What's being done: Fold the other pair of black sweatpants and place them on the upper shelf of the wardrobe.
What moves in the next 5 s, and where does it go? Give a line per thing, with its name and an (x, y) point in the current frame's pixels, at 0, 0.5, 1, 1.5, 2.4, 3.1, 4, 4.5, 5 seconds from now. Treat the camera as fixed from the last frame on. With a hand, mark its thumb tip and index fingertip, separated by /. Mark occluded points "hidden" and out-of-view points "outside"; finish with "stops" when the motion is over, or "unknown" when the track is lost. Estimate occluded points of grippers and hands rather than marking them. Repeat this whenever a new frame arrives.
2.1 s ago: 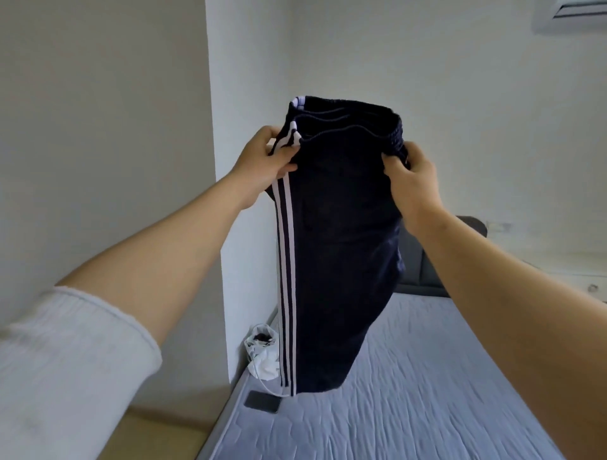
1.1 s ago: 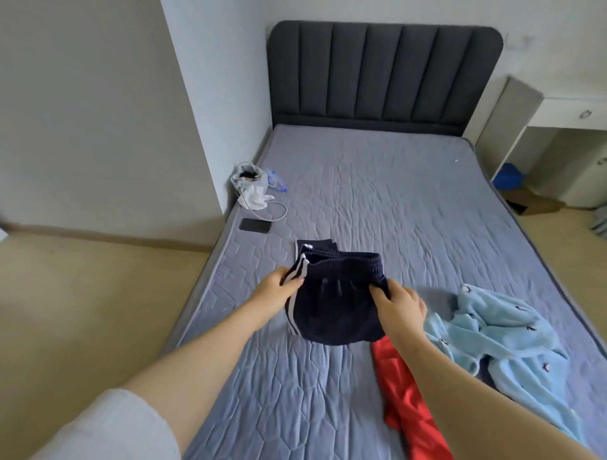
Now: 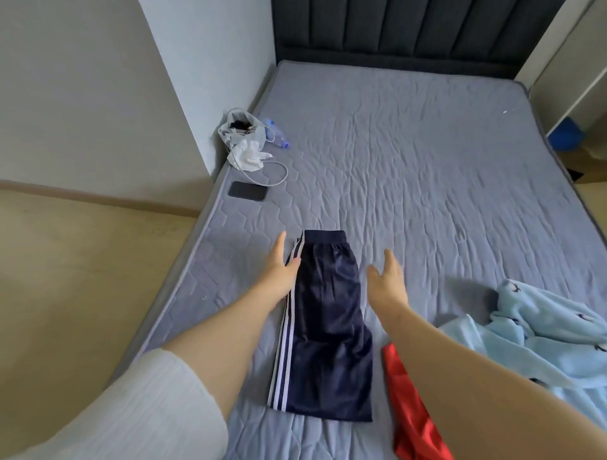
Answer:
black sweatpants with white stripes: (324, 327) (325, 319) (324, 319) (322, 396) (323, 355) (321, 348) (314, 390) (318, 385) (296, 388)
left hand: (296, 254)/(282, 228) (310, 392)/(314, 358) (291, 396)/(300, 392) outside (297, 339)/(279, 313) (296, 344)/(271, 336) (287, 359)/(282, 355) (300, 368)/(273, 363) (269, 368)/(273, 376)
right hand: (373, 262)/(386, 245) (335, 386)/(337, 357) (346, 400)/(332, 378) outside (354, 346)/(370, 329) (351, 350)/(369, 348) (344, 374)/(350, 373) (338, 376)/(344, 386) (321, 370)/(320, 377)

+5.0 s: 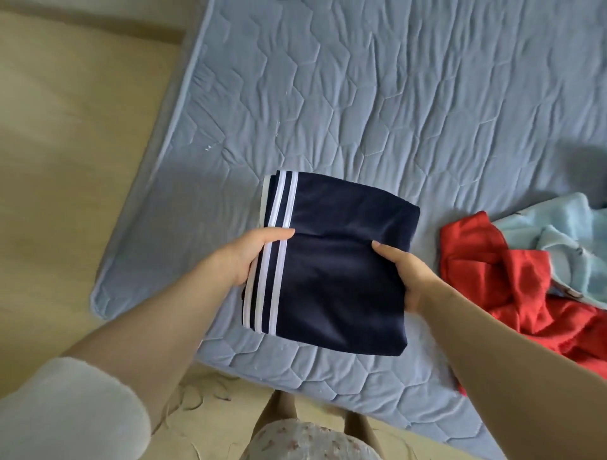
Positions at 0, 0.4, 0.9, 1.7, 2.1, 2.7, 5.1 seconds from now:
black sweatpants with white stripes: (332, 266) (174, 142) hidden hidden hidden hidden hidden
left hand: (295, 238)/(299, 247) outside/(24, 60) unknown
right hand: (365, 246)/(361, 252) outside/(242, 20) unknown

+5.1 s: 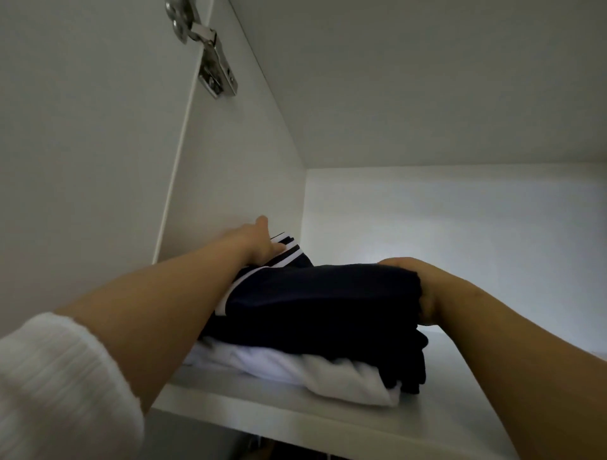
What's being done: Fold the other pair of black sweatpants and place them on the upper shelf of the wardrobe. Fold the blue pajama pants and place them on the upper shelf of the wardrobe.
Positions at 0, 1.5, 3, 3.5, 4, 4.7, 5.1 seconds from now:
left hand: (283, 246)/(261, 223) (279, 267)/(279, 279) unknown
right hand: (369, 281)/(367, 286) (336, 274)/(316, 284) unknown

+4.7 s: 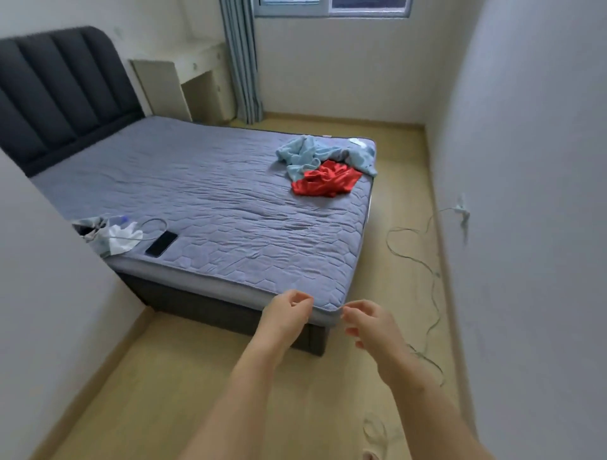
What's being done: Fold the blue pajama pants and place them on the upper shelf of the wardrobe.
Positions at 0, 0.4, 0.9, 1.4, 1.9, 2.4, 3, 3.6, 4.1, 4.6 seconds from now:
light blue patterned pajama pants: (311, 154) (311, 154) (311, 154) (311, 154) (311, 154) (311, 154) (311, 154) (311, 154) (317, 147) (331, 110)
left hand: (310, 297)/(315, 298) (382, 224)/(385, 226) (368, 158)/(372, 157) (362, 132)/(365, 132) (376, 112)/(379, 112) (356, 110)/(359, 107) (336, 108)/(339, 106) (328, 145)/(327, 150) (326, 137)/(324, 140) (327, 96)/(332, 93)
right hand: (343, 310)/(339, 309) (415, 240)/(413, 238) (389, 162)/(387, 160) (381, 132)/(380, 130) (398, 112)/(398, 110) (376, 105)/(376, 105) (352, 101)/(351, 101) (341, 133)/(343, 138) (341, 131)/(339, 133) (336, 102)/(338, 111)

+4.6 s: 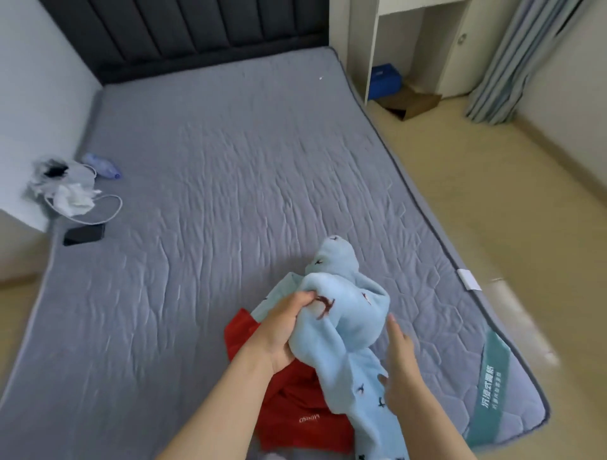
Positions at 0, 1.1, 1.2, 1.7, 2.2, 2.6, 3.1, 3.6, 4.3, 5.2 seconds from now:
light blue patterned pajama pants: (340, 318) (253, 368) (265, 364) (294, 376) (269, 356) (227, 280) outside outside (1, 14) outside
left hand: (317, 296)/(335, 306) (201, 316)/(210, 308) (217, 308)/(225, 300) (236, 322)/(238, 262) (203, 279)/(183, 280) (47, 122)/(13, 100) unknown
right hand: (384, 314)/(380, 327) (257, 294)/(248, 309) (252, 302)/(241, 298) (269, 330)/(233, 329) (250, 282)/(273, 273) (139, 96)/(147, 87) unknown

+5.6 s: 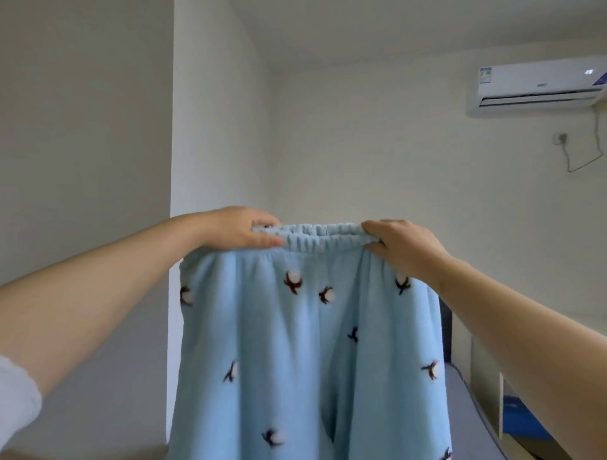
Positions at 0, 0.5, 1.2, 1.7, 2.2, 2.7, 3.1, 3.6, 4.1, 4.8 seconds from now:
light blue patterned pajama pants: (313, 341) (294, 388) (176, 328) (183, 422) (167, 421) (154, 404) (173, 413) (177, 388) (214, 396) (212, 432)
left hand: (287, 242)/(285, 236) (253, 283)/(237, 303) (161, 222)/(150, 221) (184, 319)/(182, 332) (207, 334)/(210, 316) (154, 318)/(177, 299) (170, 371)/(193, 326) (162, 288)/(173, 284) (213, 349)/(197, 299) (188, 352)/(190, 360)
right hand: (365, 236)/(370, 237) (325, 301)/(352, 306) (229, 217)/(246, 221) (222, 340)/(222, 357) (213, 330)/(194, 330) (187, 335)/(207, 309) (195, 335)/(215, 330) (211, 312)/(217, 309) (237, 303)/(243, 308) (241, 366)/(253, 366)

